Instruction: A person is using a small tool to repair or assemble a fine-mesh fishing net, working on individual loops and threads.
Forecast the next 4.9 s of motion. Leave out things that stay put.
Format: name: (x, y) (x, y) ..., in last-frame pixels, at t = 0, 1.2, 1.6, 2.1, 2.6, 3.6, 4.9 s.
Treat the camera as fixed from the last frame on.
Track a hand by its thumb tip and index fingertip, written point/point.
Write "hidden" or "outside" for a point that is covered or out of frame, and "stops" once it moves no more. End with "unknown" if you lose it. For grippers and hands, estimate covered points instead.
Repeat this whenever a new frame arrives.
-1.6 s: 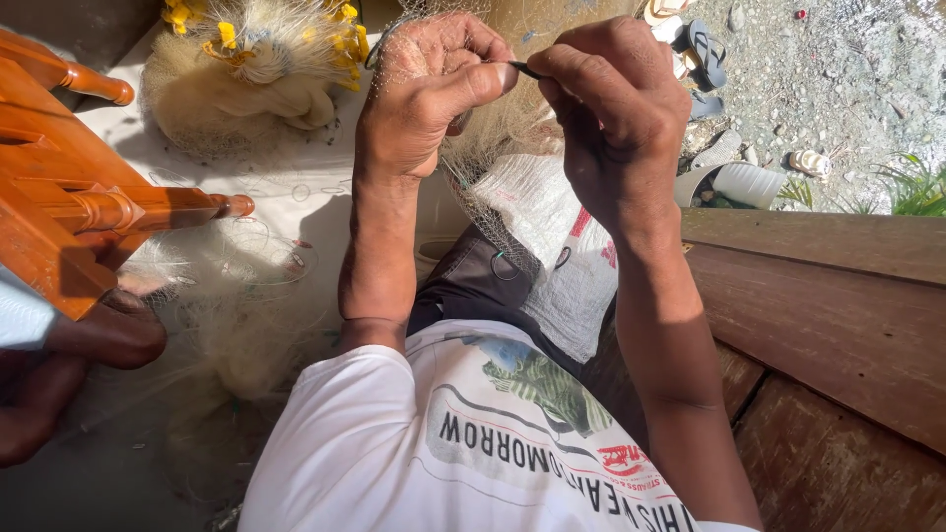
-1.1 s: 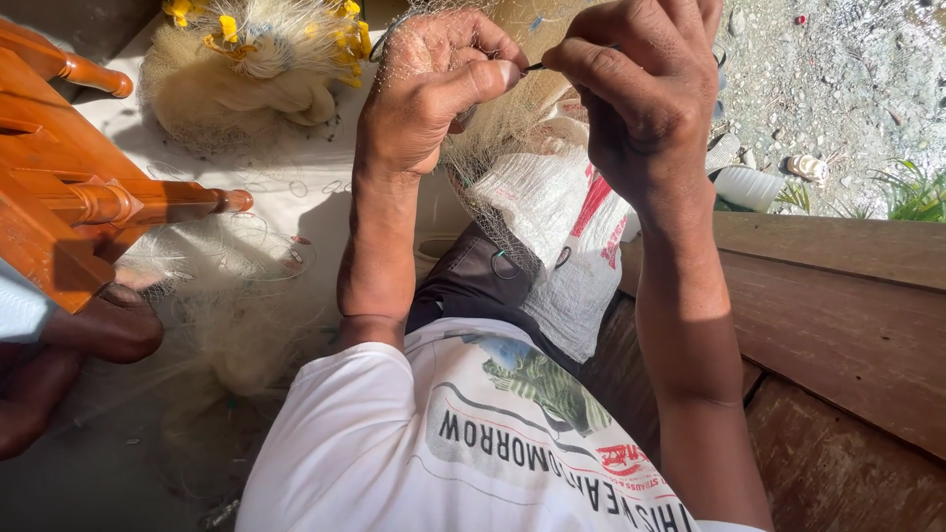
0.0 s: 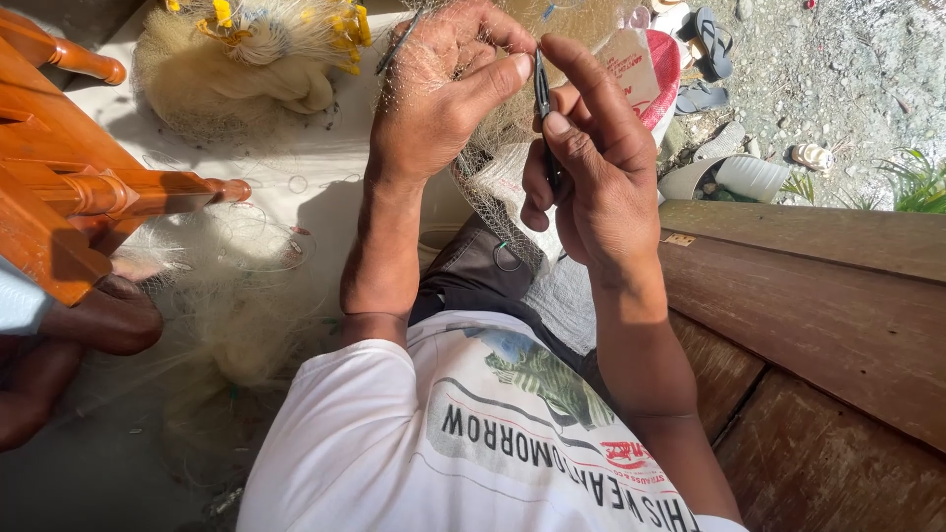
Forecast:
black netting needle: (544, 103) (571, 85) (558, 70) (548, 59) (540, 60) (550, 69) (762, 183)
right hand: (550, 115)/(548, 43) (580, 112)/(569, 64) (571, 87)/(556, 60) (576, 59)/(554, 51) (577, 52)/(555, 52) (568, 85)/(553, 70) (807, 198)/(822, 180)

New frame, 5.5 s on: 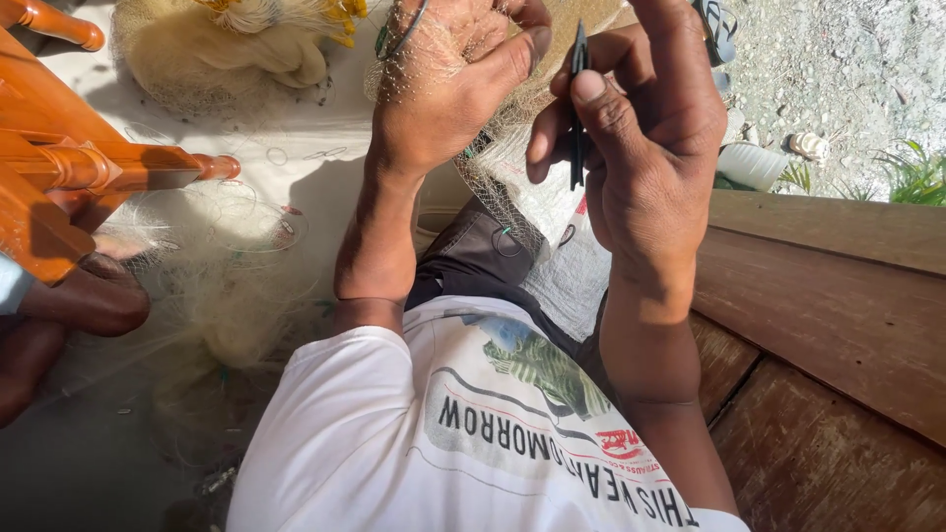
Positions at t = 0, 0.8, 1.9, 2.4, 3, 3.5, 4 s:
black netting needle: (578, 103) (575, 111) (579, 97) (617, 60) (630, 75) (640, 87) (680, 109)
small dark scissors: (396, 30) (394, 32) (411, 43) (410, 36) (397, 39) stops
left hand: (537, 33)/(534, 46) (545, 33)/(539, 44) (543, 15)/(548, 25) (544, 36)/(540, 47) (535, 44)/(527, 61) (532, 55)/(526, 64) (536, 61)/(529, 65)
right hand: (584, 75)/outside (584, 72)/(574, 19) (592, 64)/(591, 8) (668, 19)/(663, 24) (772, 65)/(751, 26) (629, 64)/(627, 78) (670, 85)/(657, 98)

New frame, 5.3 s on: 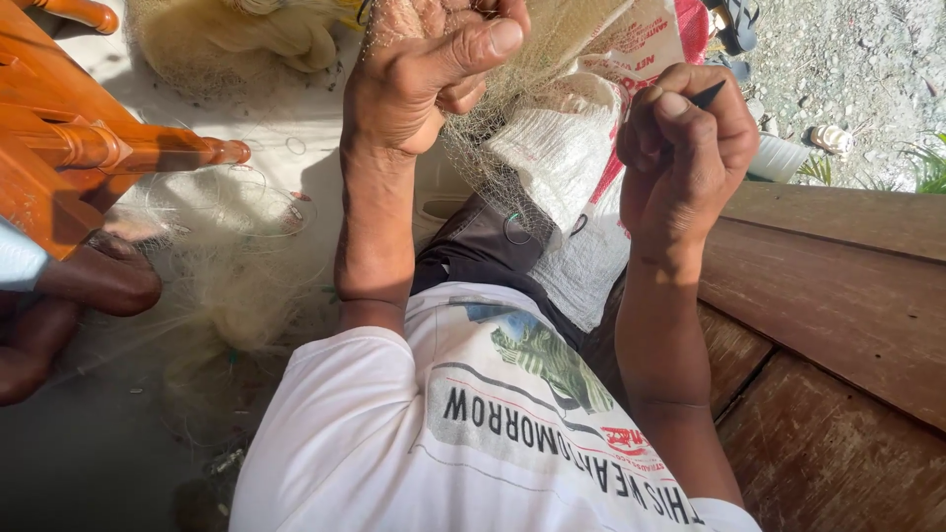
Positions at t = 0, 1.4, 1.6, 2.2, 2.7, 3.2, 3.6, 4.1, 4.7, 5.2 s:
black netting needle: (701, 99) (609, 125) (599, 113) (656, 40) (623, 17) (602, 12) (605, 9) (608, 5) outside hidden
fine-mesh fishing net: (503, 92) (519, 58) (504, 58) (515, 62) (522, 61) (523, 63) (527, 66) (523, 65) (527, 62) (525, 70)
small dark scissors: (365, 12) outside (346, 0) (387, 12) (385, 15) outside (403, 13) (397, 16) (382, 9) (383, 36)
left hand: (512, 34)/(515, 32) outside outside outside outside outside outside outside outside/(506, 11) outside/(465, 5)
right hand: (667, 99)/(659, 115) (577, 119)/(562, 116) (570, 107)/(554, 101) (616, 17)/(614, 12) (628, 44)/outside (618, 24)/outside outside outside (642, 4)/outside outside

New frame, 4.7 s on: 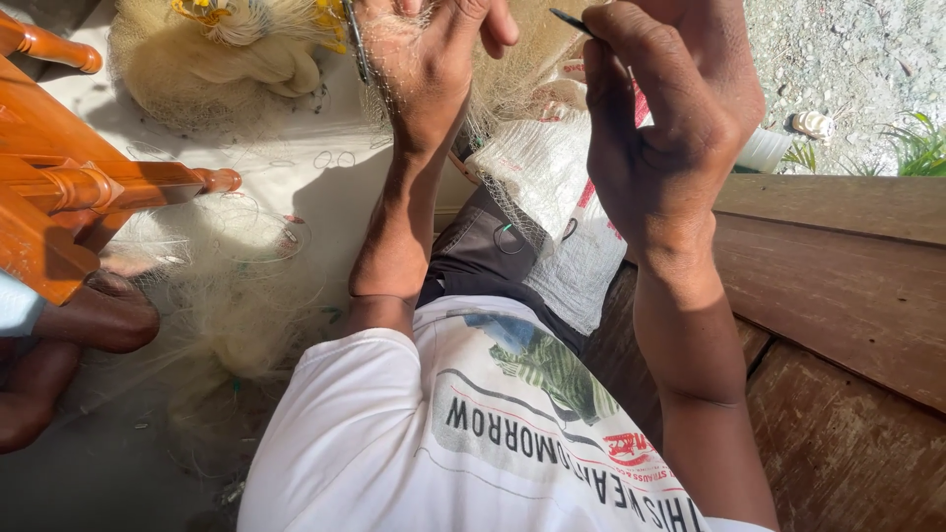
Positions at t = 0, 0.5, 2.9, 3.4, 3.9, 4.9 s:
black netting needle: (576, 24) hidden (524, 12) (520, 18) (528, 25) (561, 131)
fine-mesh fishing net: (503, 81) (501, 89) (496, 107) (487, 111) (493, 112) (513, 77)
small dark scissors: (358, 41) (360, 66) (401, 50) (388, 56) (395, 56) (400, 80)
left hand: outside/(478, 35) (510, 5)/(437, 31) (556, 10)/(479, 32) (554, 22)/(479, 39) (541, 33)/(475, 35) (553, 37)/(472, 55)
right hand: (605, 26)/(592, 20) (608, 2)/outside unknown

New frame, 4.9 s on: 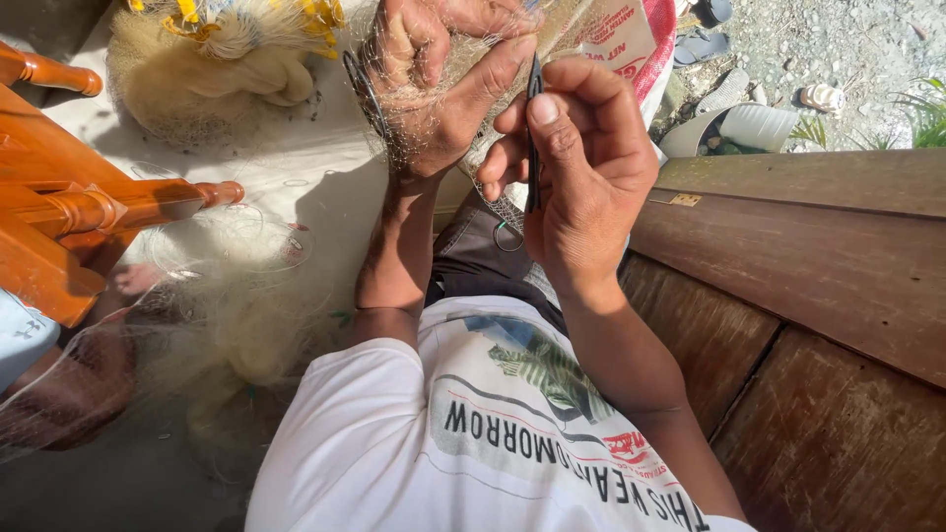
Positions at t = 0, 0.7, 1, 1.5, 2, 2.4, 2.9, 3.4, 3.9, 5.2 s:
black netting needle: (534, 133) (551, 77) (558, 42) (548, 50) (607, 31) (678, 9) (677, 35) outside outside hidden
fine-mesh fishing net: (480, 81) (484, 97) (480, 96) (479, 92) (523, 42) (541, 10) (526, 33) (518, 16) (541, 4) (547, 20)
small dark scissors: (365, 93) (367, 81) (352, 71) (344, 46) (371, 70) (389, 59) (376, 46) hidden hidden hidden
left hand: (519, 38)/(436, 62) (518, 32)/(441, 61) (483, 36)/(424, 59) outside/(476, 8) (523, 11)/(469, 38) outside/(475, 39) (533, 15)/(466, 42) (508, 1)/outside outside (470, 14)/outside
right hand: (543, 105)/(550, 81) (562, 80)/(569, 22) (563, 58)/(565, 14) (544, 66)/(541, 38) (579, 51)/(601, 18) (668, 82)/(698, 45) (640, 29)/(641, 17) outside outside (620, 45)/(634, 8)

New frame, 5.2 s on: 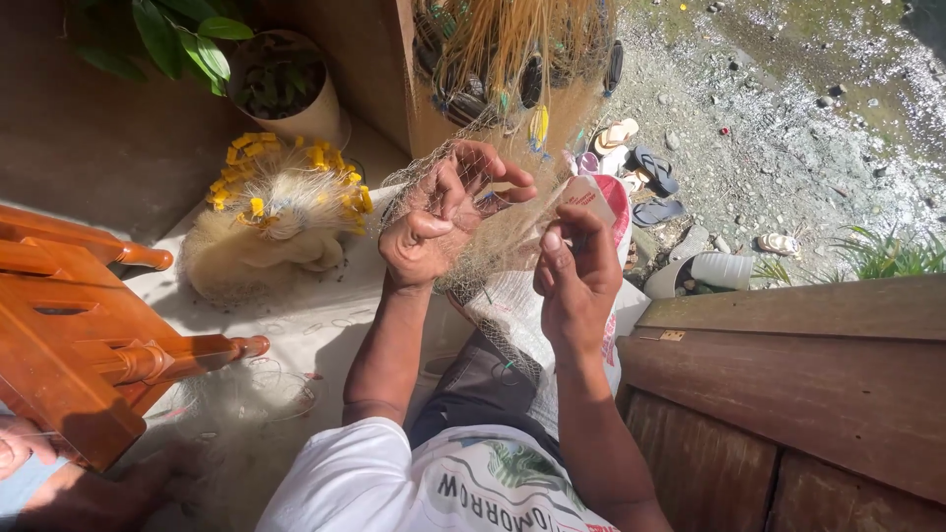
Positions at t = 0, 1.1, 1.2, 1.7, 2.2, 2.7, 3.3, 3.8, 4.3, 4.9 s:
black netting needle: hidden (556, 223) (559, 226) (559, 224) (561, 226) (563, 227) (560, 221) (578, 220) (568, 228) (552, 225)
fine-mesh fishing net: (500, 225) (488, 226) (488, 229) (477, 225) (479, 226) (478, 230) (471, 231) (485, 226) (480, 232) (478, 231)
left hand: (451, 228)/(450, 218) (494, 216)/(465, 225) (492, 207)/(463, 222) (488, 229)/(453, 251) (459, 245)/(435, 248) (471, 253)/(428, 256) (454, 228)/(430, 221) (479, 206)/(474, 208) (459, 225)/(452, 228) (457, 220)/(456, 222)
right hand: (549, 233)/(556, 213) (522, 208)/(520, 203) (525, 207)/(523, 203) (526, 203)/(520, 196) (512, 223)/(525, 204) (533, 212)/(515, 205) (530, 206)/(528, 208) (538, 203)/(545, 210) (524, 209)/(529, 217) (516, 210)/(521, 217)

